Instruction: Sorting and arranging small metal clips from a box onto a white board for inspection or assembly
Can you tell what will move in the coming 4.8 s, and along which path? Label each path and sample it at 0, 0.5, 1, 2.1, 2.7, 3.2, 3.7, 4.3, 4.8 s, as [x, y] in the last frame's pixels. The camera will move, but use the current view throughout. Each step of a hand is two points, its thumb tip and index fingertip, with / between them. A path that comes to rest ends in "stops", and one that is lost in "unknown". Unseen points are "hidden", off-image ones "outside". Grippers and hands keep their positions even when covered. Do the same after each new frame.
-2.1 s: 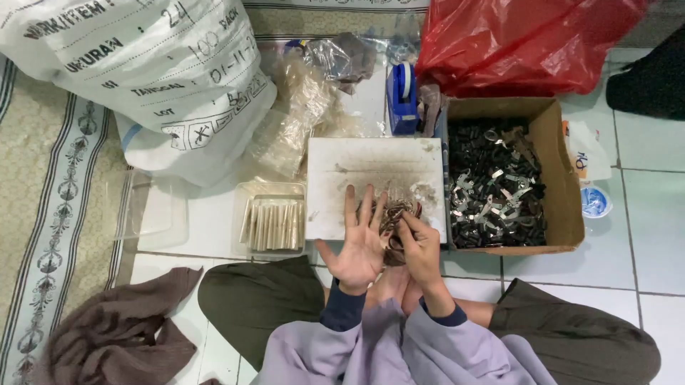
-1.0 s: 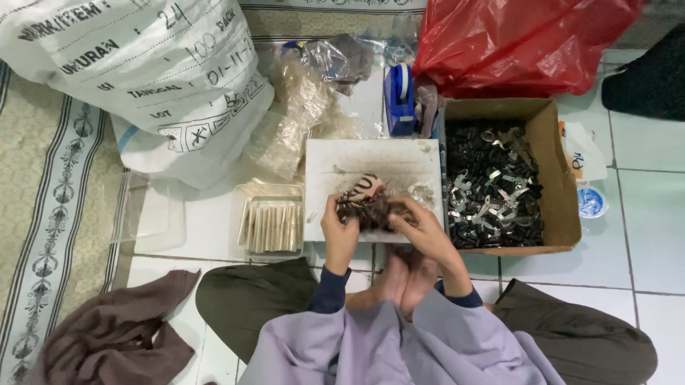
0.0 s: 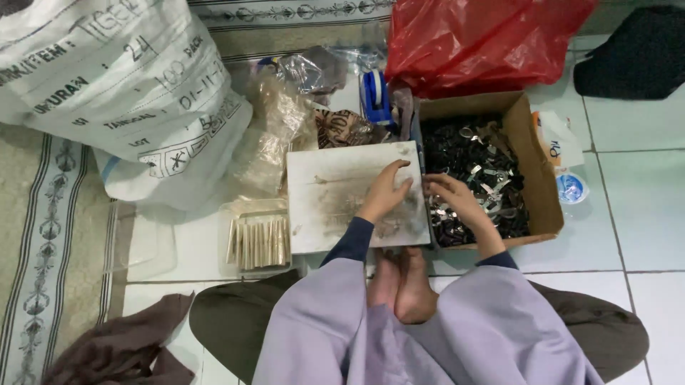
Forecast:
left hand: [411, 179]/[407, 160] [465, 221]/[459, 202] [451, 223]/[451, 197] [451, 216]/[454, 207] [463, 196]/[465, 191] [461, 189]/[465, 183] [460, 189]/[460, 177] [465, 188]/[463, 180] [479, 190]/[475, 185]
right hand: [428, 184]/[424, 177] [468, 223]/[468, 210] [461, 224]/[466, 201] [466, 222]/[467, 211] [466, 200]/[467, 192] [476, 196]/[471, 191] [474, 195]/[469, 190] [470, 191]/[470, 188] [475, 189]/[473, 186]

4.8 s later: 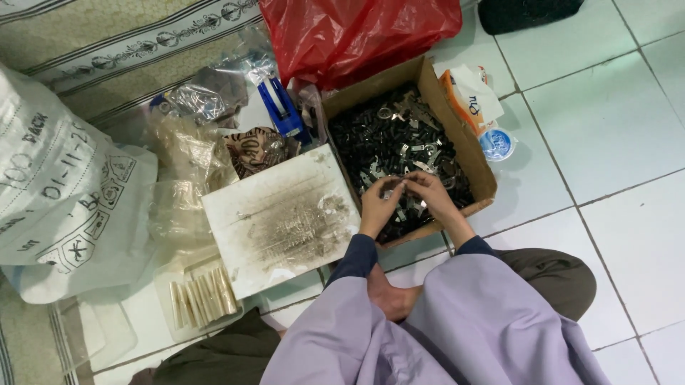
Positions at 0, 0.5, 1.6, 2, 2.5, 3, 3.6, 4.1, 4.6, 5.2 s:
small metal clip: [392, 190] [391, 185] [368, 210] [315, 227] [297, 220] [296, 216] [300, 211] stops
left hand: [404, 182]/[400, 177] [388, 177]/[389, 174] [369, 210]/[368, 204] [314, 226]/[312, 219] [302, 223]/[296, 209] [300, 218]/[289, 204] [392, 199]/[392, 181] [381, 202]/[382, 198] [391, 190]/[388, 187] [397, 184]/[392, 178]
right hand: [402, 181]/[401, 177] [399, 184]/[395, 175] [372, 207]/[371, 195] [321, 224]/[319, 223] [308, 216]/[306, 215] [329, 201]/[329, 188] [395, 212]/[394, 189] [402, 212]/[392, 197] [403, 193]/[403, 186] [398, 188]/[398, 179]

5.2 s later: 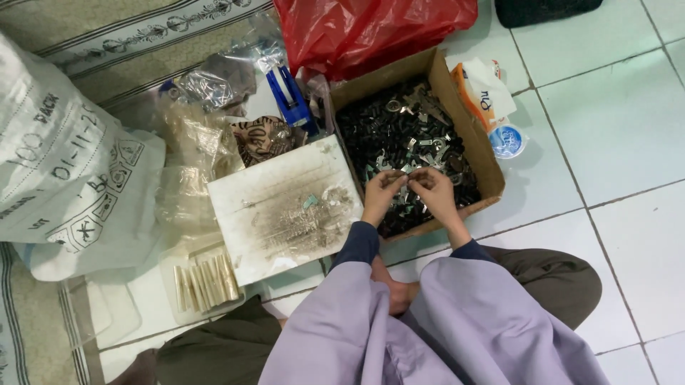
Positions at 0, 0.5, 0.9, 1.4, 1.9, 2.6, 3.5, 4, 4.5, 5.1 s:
small metal clip: [407, 176] [408, 172] [407, 173] [379, 191] [296, 207] [295, 205] [291, 197] stops
left hand: [408, 177]/[403, 171] [398, 175]/[399, 161] [403, 177]/[402, 173] [373, 199]/[374, 192] [291, 211]/[288, 206] [293, 211]/[287, 198] [402, 176]/[399, 150] [394, 194]/[393, 172] [391, 187]/[391, 183] [397, 169]/[397, 163]
right hand: [409, 182]/[410, 173] [416, 175]/[416, 167] [414, 173]/[416, 166] [379, 197]/[378, 187] [308, 211]/[304, 200] [310, 205]/[306, 198] [402, 182]/[420, 149] [407, 194]/[395, 177] [408, 194]/[401, 189] [406, 166]/[405, 160]

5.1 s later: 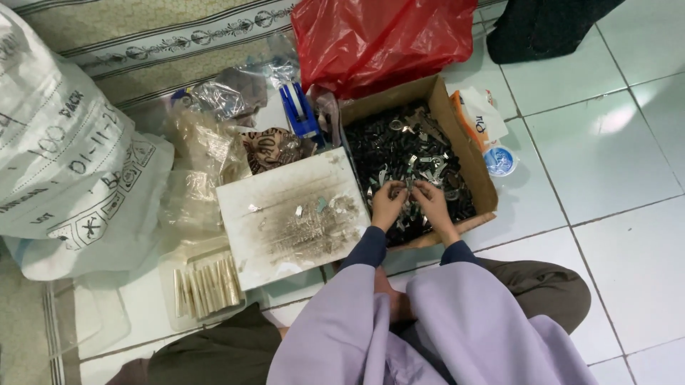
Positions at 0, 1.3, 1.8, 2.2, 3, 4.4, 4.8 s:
small metal clip: [407, 188] [409, 190] [352, 227] [311, 235] [269, 226] [272, 219] [272, 219]
left hand: [404, 189]/[403, 184] [401, 197]/[400, 188] [350, 229]/[344, 225] [312, 238]/[298, 226] [278, 230]/[269, 221] [397, 204]/[400, 194] [393, 206]/[396, 201]
right hand: [412, 187]/[411, 181] [422, 186]/[419, 181] [356, 231]/[356, 219] [315, 237]/[315, 230] [277, 225]/[281, 217] [394, 211]/[389, 199] [395, 210]/[388, 197]

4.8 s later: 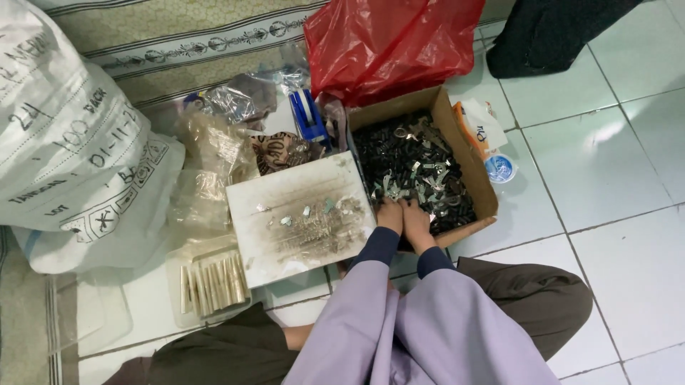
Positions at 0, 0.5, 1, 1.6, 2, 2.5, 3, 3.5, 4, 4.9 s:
small metal clip: hidden hidden hidden hidden hidden hidden [421, 198] [417, 198] [420, 190] [340, 223]
left hand: [405, 209]/[407, 203] [400, 204]/[402, 203] [395, 203]/[395, 206] [395, 205]/[397, 207] [405, 204]/[405, 207] [405, 213]/[402, 206] [405, 209]/[405, 206] [401, 209]/[403, 214] [423, 192]/[420, 182] [342, 223]/[342, 220]
right hand: [406, 213]/[399, 200] [407, 206]/[404, 198] [407, 198]/[405, 193] [410, 206]/[406, 202] [413, 194]/[415, 190] [423, 192]/[429, 183] [429, 188]/[438, 186] [428, 188]/[434, 186] [423, 186]/[425, 181] [348, 223]/[344, 220]

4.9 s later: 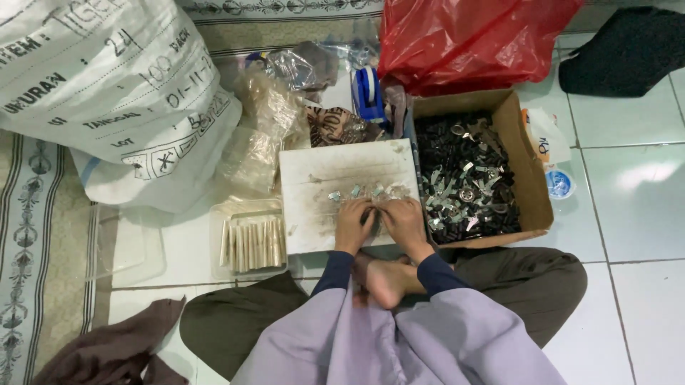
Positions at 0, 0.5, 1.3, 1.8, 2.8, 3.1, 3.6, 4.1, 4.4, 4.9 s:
small metal clip: [374, 209] [377, 211] [378, 205] [389, 195] [375, 202] stops
small metal clip: hidden hidden hidden hidden hidden [449, 198] [462, 187] stops
left hand: [375, 209]/[375, 206] [375, 215]/[375, 206] [382, 212]/[380, 205] [399, 197]/[400, 185] [429, 214]/[429, 208] [436, 208]/[434, 203] [452, 183]/[442, 179] [460, 186]/[449, 182] [460, 184]/[461, 179] [461, 181]/[456, 182]
right hand: [380, 210]/[377, 206] [381, 220]/[378, 211] [401, 215]/[401, 206] [454, 193]/[456, 182] [457, 211]/[458, 197] [451, 206]/[454, 199] [469, 184]/[474, 180] [461, 193]/[464, 186] [468, 191]/[469, 185] [471, 188]/[474, 183]

